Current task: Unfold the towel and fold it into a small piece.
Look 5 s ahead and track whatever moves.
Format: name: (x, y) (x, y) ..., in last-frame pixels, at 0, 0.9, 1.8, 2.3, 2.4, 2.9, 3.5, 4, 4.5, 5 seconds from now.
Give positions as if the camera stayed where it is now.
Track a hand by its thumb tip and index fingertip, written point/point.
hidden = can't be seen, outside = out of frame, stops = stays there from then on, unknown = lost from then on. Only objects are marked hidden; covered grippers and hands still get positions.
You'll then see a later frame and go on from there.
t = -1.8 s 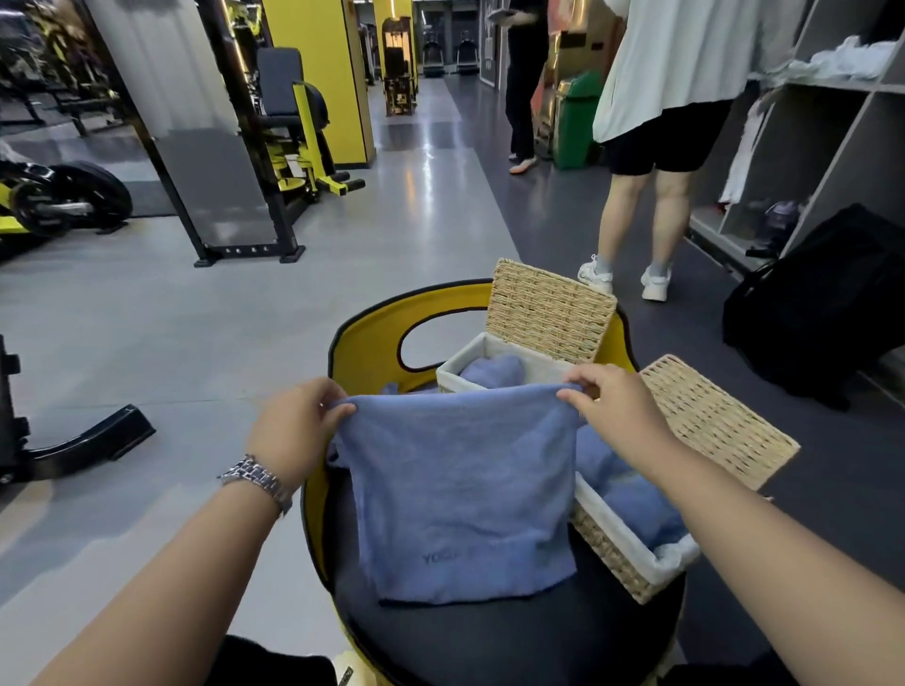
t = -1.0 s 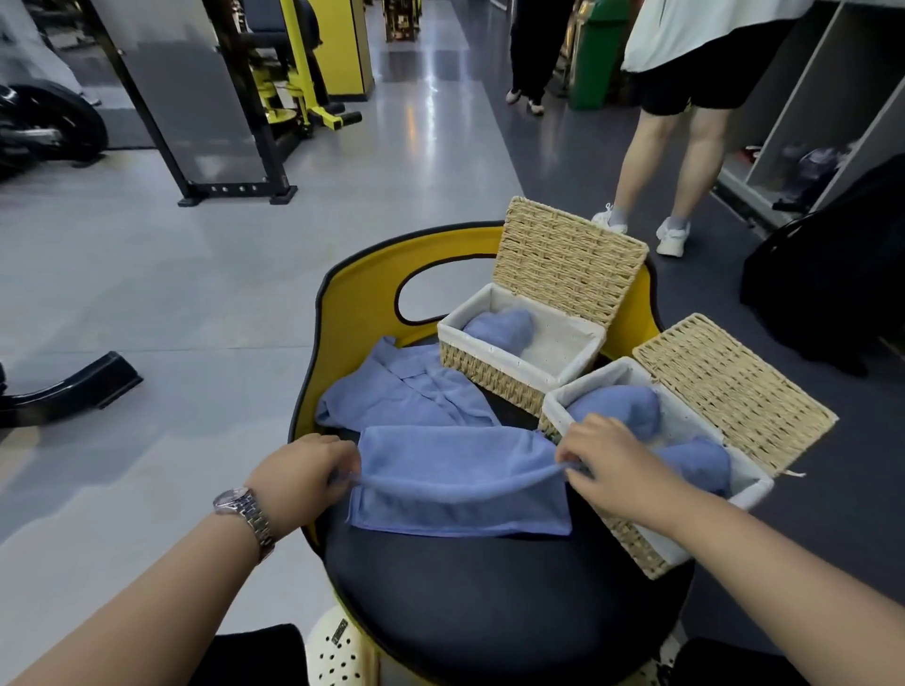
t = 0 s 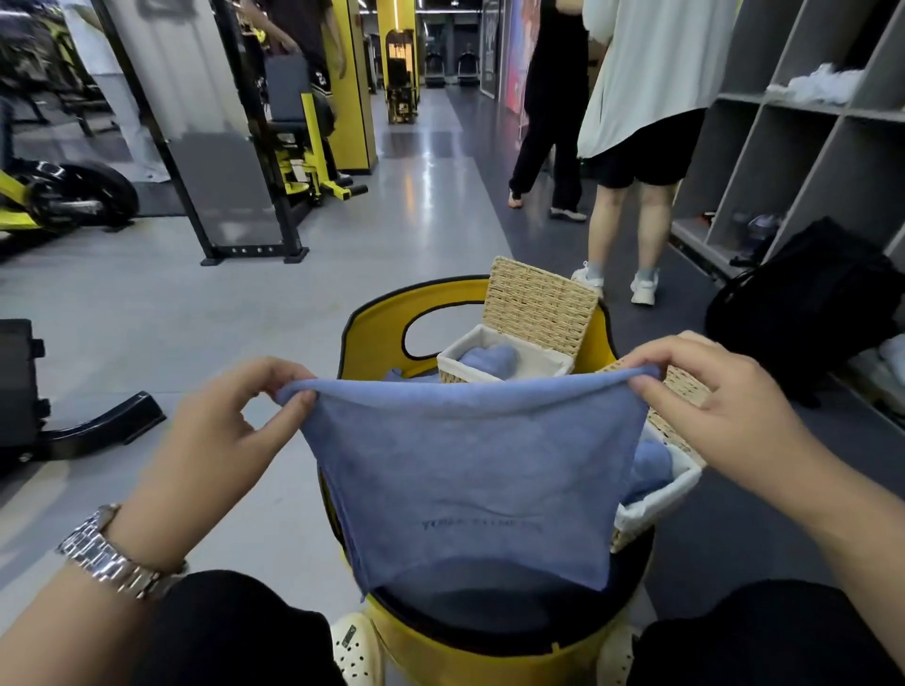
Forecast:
blue towel: (477, 474) (449, 495) (446, 507) (440, 503) (445, 499) (501, 486) (501, 503) (477, 530) (477, 533) (476, 508)
left hand: (306, 396)/(318, 399) (345, 472)/(352, 465) (370, 531)/(355, 531) (390, 508)/(375, 513) (416, 496)/(404, 498) (494, 521)/(502, 503) (489, 514)/(478, 490) (435, 499)/(433, 468) (442, 523)/(431, 502) (427, 521)/(437, 517)
right hand: (632, 385)/(618, 380) (549, 463)/(539, 459) (527, 537)/(534, 532) (458, 503)/(461, 499) (448, 486)/(448, 485) (518, 473)/(526, 476) (534, 514)/(528, 492) (502, 498)/(516, 483) (511, 497)/(505, 484) (542, 505)/(518, 496)

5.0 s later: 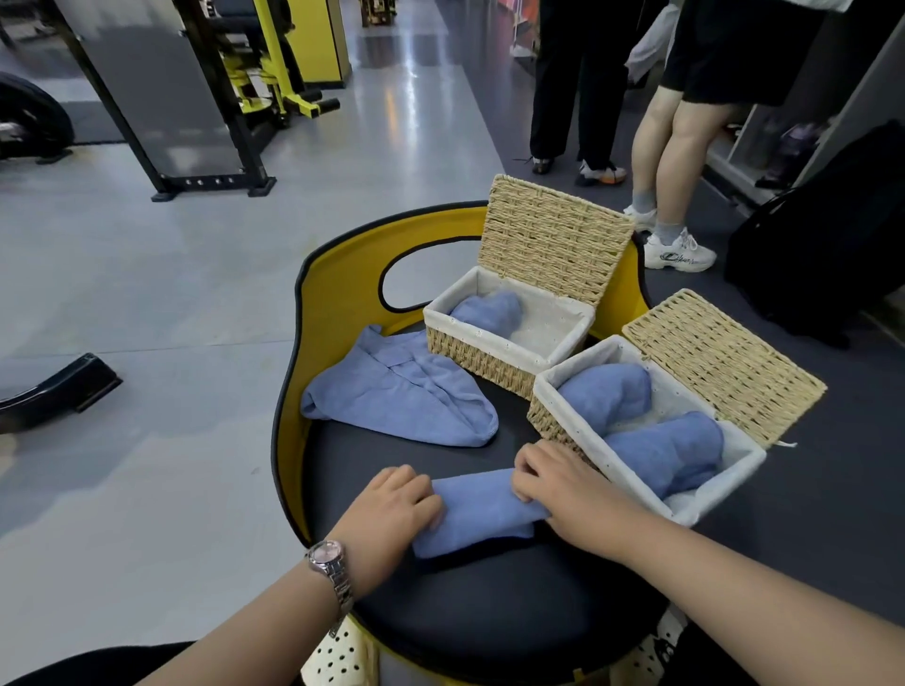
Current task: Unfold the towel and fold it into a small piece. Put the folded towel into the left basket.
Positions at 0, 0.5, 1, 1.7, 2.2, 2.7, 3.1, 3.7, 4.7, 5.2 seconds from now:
blue towel: (478, 511) (475, 508) (468, 518) (523, 358) (542, 321) (543, 343) (545, 347) (527, 334) (545, 334) (545, 334)
blue towel with hanging loop: (399, 389) (399, 389) (399, 389) (399, 389) (399, 389) (399, 389) (399, 389) (383, 381) (413, 496) (459, 495)
left hand: (416, 528)/(428, 525) (446, 522)/(438, 469) (433, 545)/(433, 488) (507, 385)/(494, 339) (516, 333)/(519, 304) (532, 345)/(518, 341) (532, 346)/(520, 344) (458, 387)/(462, 377) (485, 625)/(484, 615) (408, 480)/(400, 479)
right hand: (562, 504)/(532, 496) (506, 517)/(500, 467) (512, 527)/(504, 491) (571, 342)/(539, 327) (568, 299)/(551, 299) (549, 327)/(544, 330) (544, 335)/(546, 337) (556, 346)/(530, 336) (489, 491)/(492, 492) (535, 479)/(523, 466)

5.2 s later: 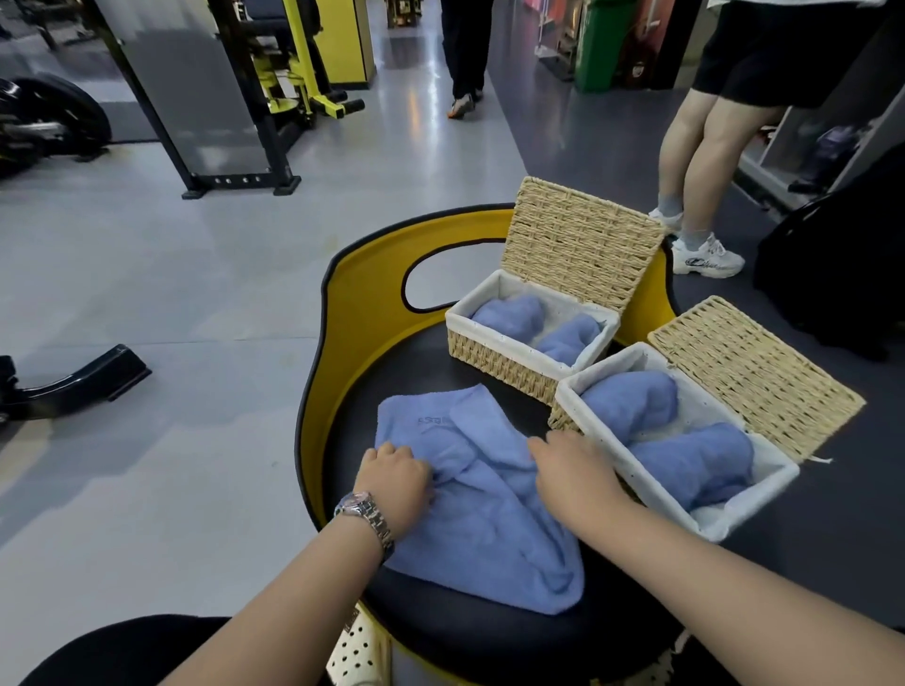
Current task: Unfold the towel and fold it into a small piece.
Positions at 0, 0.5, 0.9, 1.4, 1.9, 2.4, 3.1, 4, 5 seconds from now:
blue towel with hanging loop: (477, 498) (492, 542) (453, 518) (463, 515) (473, 522) (486, 503) (489, 490) (481, 492) (525, 379)
left hand: (427, 481)/(419, 479) (459, 525)/(446, 502) (389, 490)/(374, 465) (416, 463)/(439, 425) (461, 452)/(468, 455) (381, 474)/(390, 468) (432, 407)/(434, 403) (402, 437)/(409, 441) (349, 321)/(369, 312)
right hand: (554, 485)/(543, 471) (562, 472)/(549, 465) (542, 441)/(537, 423) (546, 474)/(542, 466) (479, 492)/(462, 432) (584, 443)/(570, 444) (568, 446)/(557, 440) (584, 458)/(573, 460) (718, 281)/(730, 261)

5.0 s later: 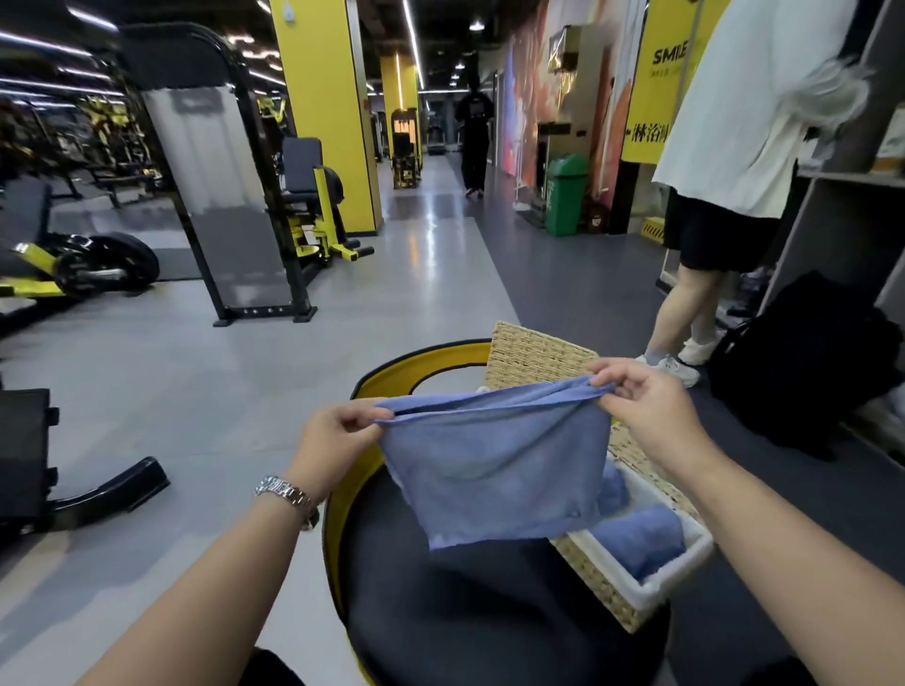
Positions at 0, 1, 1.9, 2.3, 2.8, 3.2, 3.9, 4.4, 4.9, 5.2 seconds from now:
blue towel with hanging loop: (495, 464) (477, 481) (455, 449) (459, 512) (466, 608) (470, 606) (465, 603) (455, 603) stops
left hand: (381, 425)/(395, 419) (362, 393)/(374, 387) (344, 395)/(355, 391) (353, 515)/(360, 518) (357, 641)/(360, 639) (374, 596)/(374, 597) outside/(497, 682) outside outside outside
right hand: (596, 398)/(593, 387) (605, 410)/(605, 413) (564, 378)/(554, 377) (575, 502)/(571, 508) (574, 626)/(571, 631) (559, 592)/(554, 593) (539, 551)/(539, 554) (536, 557)/(534, 547) (520, 523)/(524, 535) (509, 520)/(507, 526)

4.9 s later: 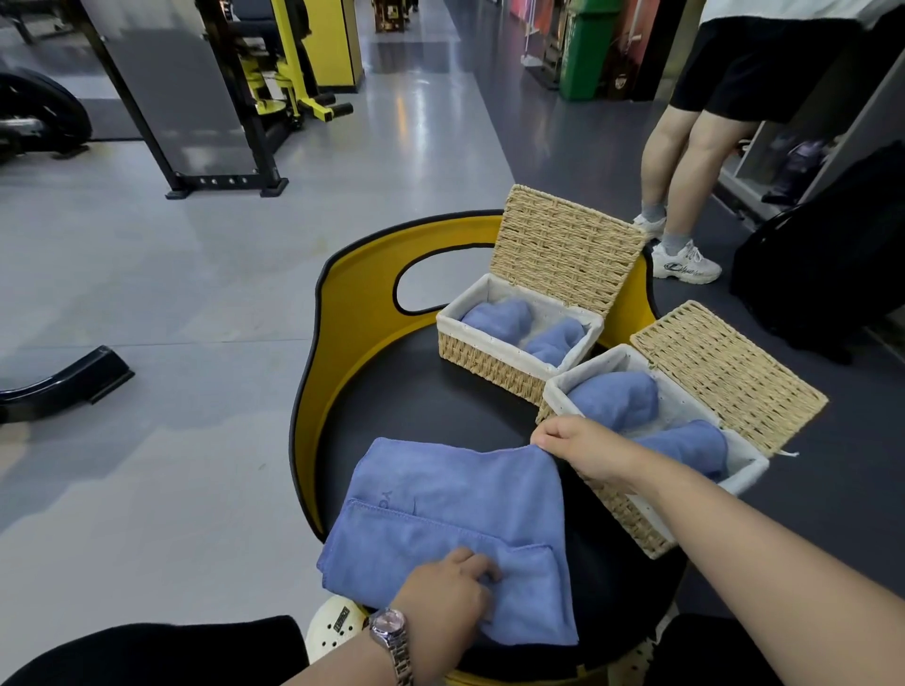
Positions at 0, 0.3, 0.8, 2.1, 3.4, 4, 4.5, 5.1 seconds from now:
blue towel with hanging loop: (452, 530) (453, 532) (459, 531) (467, 505) (468, 506) (525, 486) (530, 513) (497, 545)
left hand: (472, 671)/(475, 645) (468, 666)/(477, 642) (479, 587)/(484, 577) (389, 444)/(401, 408) (393, 501)/(390, 493) (532, 534)/(556, 511) (493, 545)/(512, 539) (454, 503)/(444, 466)
right hand: (535, 441)/(540, 457) (522, 438)/(520, 446) (511, 471)/(518, 476) (567, 467)/(550, 473) (492, 487)/(494, 487) (550, 469)/(552, 453) (557, 511)/(536, 490) (516, 482)/(529, 434)

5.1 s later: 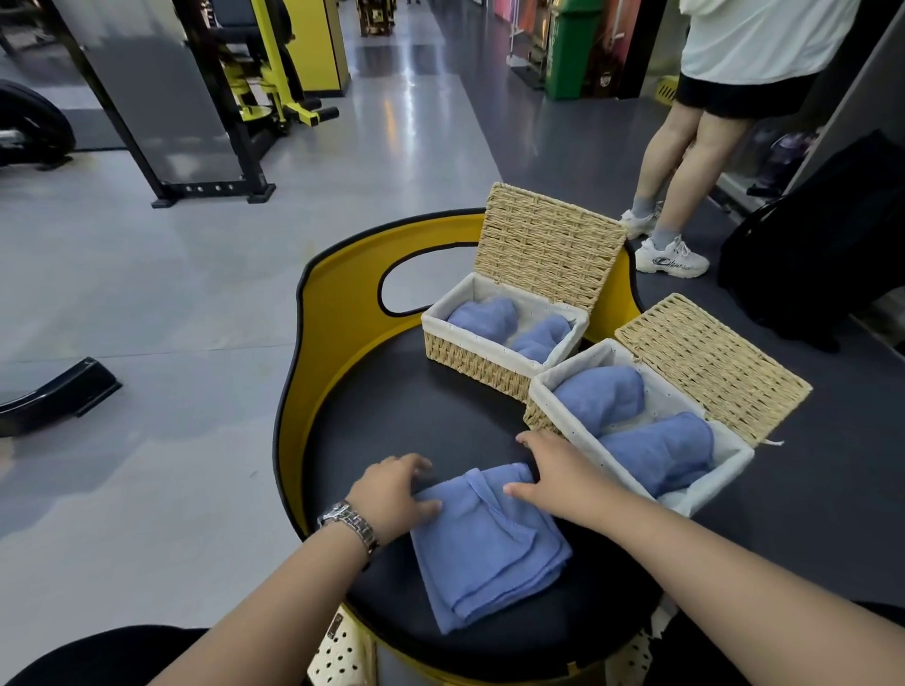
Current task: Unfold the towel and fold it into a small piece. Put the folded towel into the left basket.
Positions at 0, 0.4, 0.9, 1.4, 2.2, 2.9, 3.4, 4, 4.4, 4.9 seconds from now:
blue towel with hanging loop: (485, 545) (486, 554) (477, 515) (475, 519) (469, 540) (480, 501) (517, 299) (512, 317) (512, 331) (511, 343)
left hand: (441, 504)/(431, 467) (433, 539)/(418, 513) (435, 514)/(424, 476) (403, 516)/(436, 507) (441, 568)/(420, 524) (450, 527)/(446, 489) (515, 324)/(493, 310) (513, 349)/(498, 334) (516, 331)/(504, 327) (497, 341)/(482, 336)
right hand: (503, 481)/(516, 432) (522, 516)/(515, 490) (517, 500)/(517, 471) (538, 487)/(520, 500) (514, 547)/(510, 513) (536, 486)/(507, 474) (543, 287)/(517, 283) (525, 307)/(512, 305) (509, 324)/(511, 323) (517, 340)/(516, 333)

